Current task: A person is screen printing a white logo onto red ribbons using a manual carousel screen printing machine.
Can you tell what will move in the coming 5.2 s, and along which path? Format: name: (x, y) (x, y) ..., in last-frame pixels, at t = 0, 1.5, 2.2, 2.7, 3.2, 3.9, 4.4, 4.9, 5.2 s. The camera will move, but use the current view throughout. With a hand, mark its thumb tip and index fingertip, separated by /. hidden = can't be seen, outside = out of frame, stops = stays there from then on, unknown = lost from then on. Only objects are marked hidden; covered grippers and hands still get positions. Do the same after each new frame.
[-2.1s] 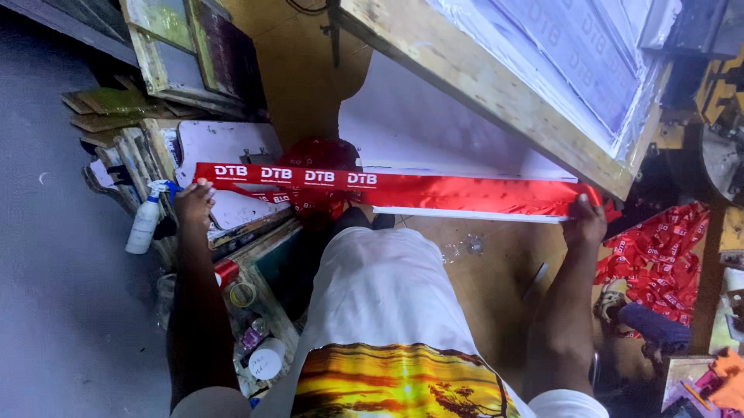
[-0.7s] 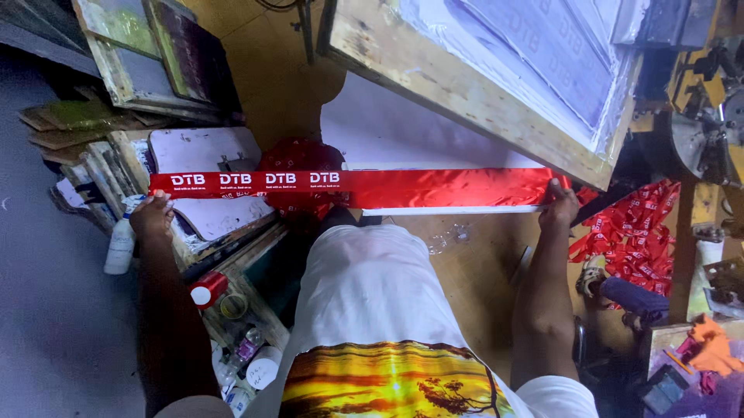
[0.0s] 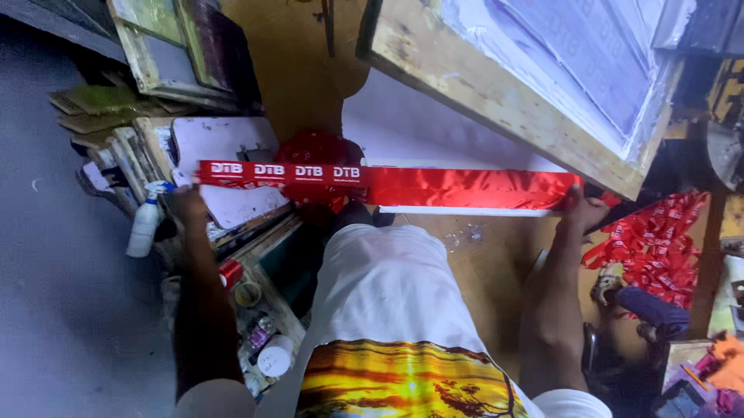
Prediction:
wooden screen printing frame: (546, 52) outside (468, 112) (437, 133) (438, 140) (440, 128) stops
dark squeegee: (695, 26) (695, 26) (695, 26) (548, 116) (509, 174) (436, 170) (495, 180) (386, 183) (401, 178)
left hand: (202, 186)/(196, 187) (377, 179)/(383, 177) (348, 172)/(335, 162) (327, 181)/(322, 179) (338, 121)/(336, 124) (333, 116)/(338, 143) (335, 111)/(336, 135) stops
right hand: (575, 183)/(589, 198) (499, 141)/(504, 133) (564, 195)/(561, 188) (543, 115)/(561, 112) (515, 176)/(527, 169) (447, 178)/(456, 166) (505, 193)/(509, 188) (396, 205)/(409, 190) (411, 194)/(423, 183)

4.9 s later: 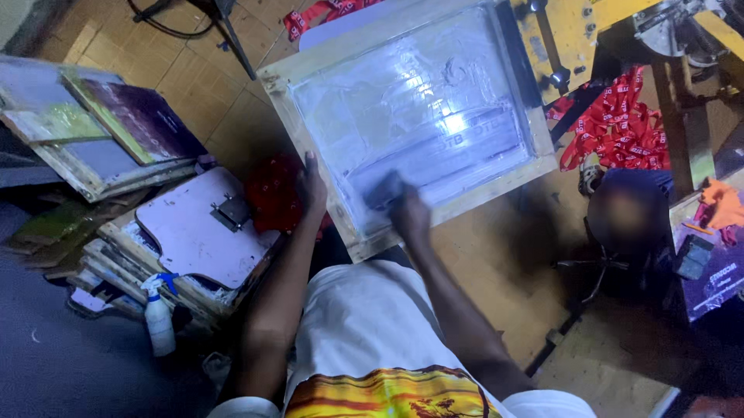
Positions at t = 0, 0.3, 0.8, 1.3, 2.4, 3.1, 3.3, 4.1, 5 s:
wooden screen printing frame: (409, 116) (410, 117) (411, 120) (408, 119) (404, 118) (514, 114) (514, 121) (594, 33) (594, 33)
dark squeegee: (385, 192) (399, 184) (488, 136) (343, 204) (516, 73) (619, 55) (619, 55) (619, 55) hidden
red ribbon with white logos: (394, 180) (394, 180) (394, 180) (394, 180) (394, 180) (394, 180) (394, 180) (368, 191) (446, 161)
left hand: (310, 152)/(318, 167) (311, 151)/(318, 167) (312, 153)/(318, 170) (309, 152)/(314, 169) (329, 230)/(337, 222) (351, 218)/(362, 215) (353, 219)/(367, 223) (364, 205)/(362, 202) (402, 202)/(405, 205)
right hand: (400, 206)/(405, 186) (411, 191)/(416, 176) (501, 141)/(508, 132) (349, 217)/(359, 198) (484, 101)/(491, 83) (472, 373)/(473, 340) (497, 348)/(495, 335) (488, 158)/(504, 156) (558, 118)/(555, 121)

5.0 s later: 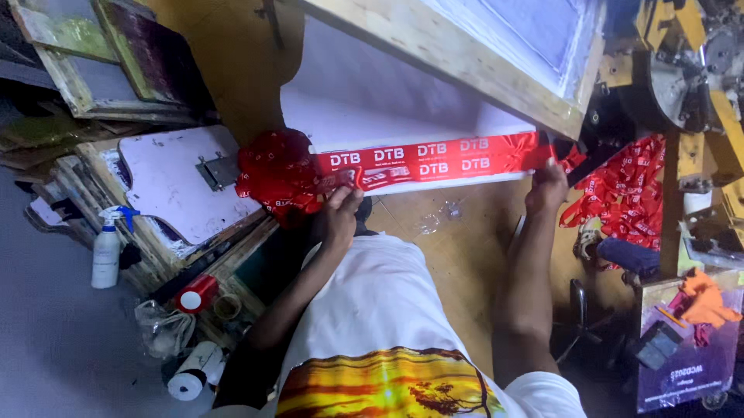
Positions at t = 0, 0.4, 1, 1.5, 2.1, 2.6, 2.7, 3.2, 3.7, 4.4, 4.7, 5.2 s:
red ribbon with white logos: (424, 151) (424, 151) (424, 151) (424, 151) (424, 151) (424, 151) (424, 151) (424, 151) (424, 151) (428, 156) (431, 157) (441, 163)
red ribbon with white logos: (432, 171) (455, 193) (384, 182) (371, 186) (360, 192) (360, 198) (361, 198) (380, 201) (424, 179) stops
left hand: (359, 187)/(362, 192) (335, 212)/(333, 212) (195, 203)/(198, 205) (161, 216)/(164, 215) (154, 210)/(151, 212) (144, 211)/(151, 207) (155, 211)/(155, 209) (214, 205)/(197, 208) (352, 201)/(347, 181) (329, 156)/(328, 163) (336, 174)/(330, 176) (342, 174)/(336, 180)
right hand: (553, 156)/(549, 159) (624, 199)/(616, 183) (558, 159)/(559, 160) (545, 160)/(548, 168) (543, 158)/(549, 170) (539, 161)/(547, 173) (541, 162)/(548, 173) (515, 166)/(532, 175) (492, 175)/(499, 168) (550, 134)/(532, 137) (568, 143)/(570, 155) (567, 199)/(584, 188)

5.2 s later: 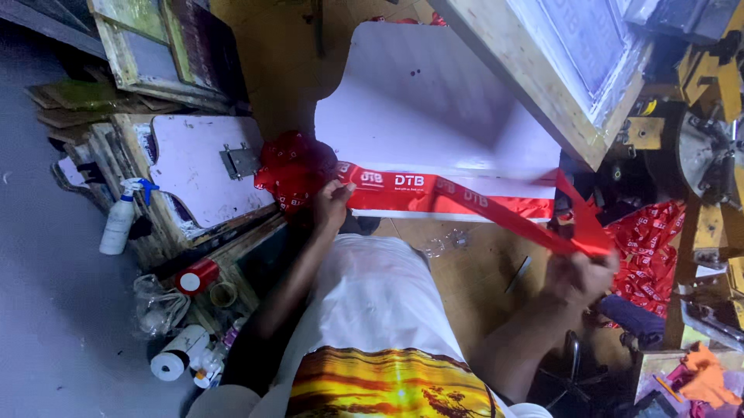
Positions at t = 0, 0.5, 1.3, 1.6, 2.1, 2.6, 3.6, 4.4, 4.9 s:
wooden screen printing frame: (564, 52) (564, 52) (564, 52) (564, 52) (564, 52) (564, 52) outside (513, 51) (436, 136)
dark squeegee: (668, 16) (668, 16) (668, 16) (668, 16) (668, 16) (668, 16) (668, 16) (668, 16) (587, 115)
red ribbon with white logos: (453, 194) (430, 193) (378, 183) (381, 186) (372, 188) (439, 185) (439, 185) hidden hidden
left hand: (356, 187)/(349, 192) (257, 178)/(254, 177) (167, 178)/(168, 181) (183, 181)/(172, 186) (175, 186)/(178, 183) (373, 201)/(366, 187) (368, 207)/(369, 194) (299, 147)/(298, 108) (307, 203)/(296, 194)
right hand: (571, 251)/(589, 243) (632, 213)/(630, 213) (564, 190)/(566, 195) (563, 192)/(567, 194) (562, 193)/(567, 200) (413, 204)/(418, 203) (511, 120)/(541, 108) (531, 242)/(533, 227) (608, 109)/(611, 130)

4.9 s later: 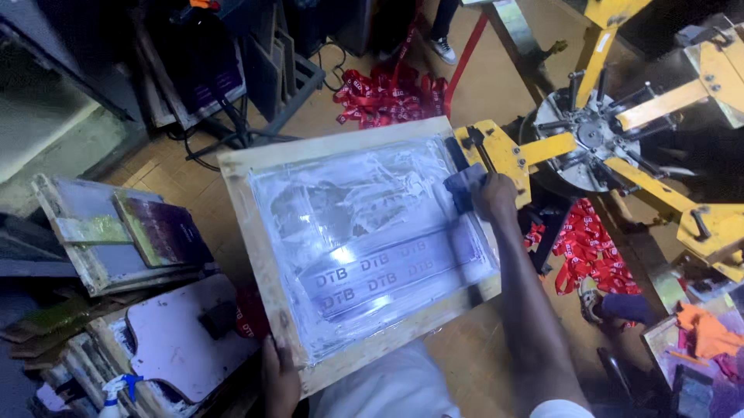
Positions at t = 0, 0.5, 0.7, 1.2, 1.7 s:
dark squeegee: (466, 186) (425, 206) (415, 170) (423, 205) (449, 242)
left hand: (281, 340)/(270, 335) (292, 307)/(293, 317) (277, 266)/(277, 274) (273, 250)/(281, 266) (273, 248)/(281, 262)
right hand: (477, 178)/(489, 188) (423, 194)/(438, 200) (428, 182)/(421, 170) (441, 209)/(436, 199) (462, 243)/(468, 234)

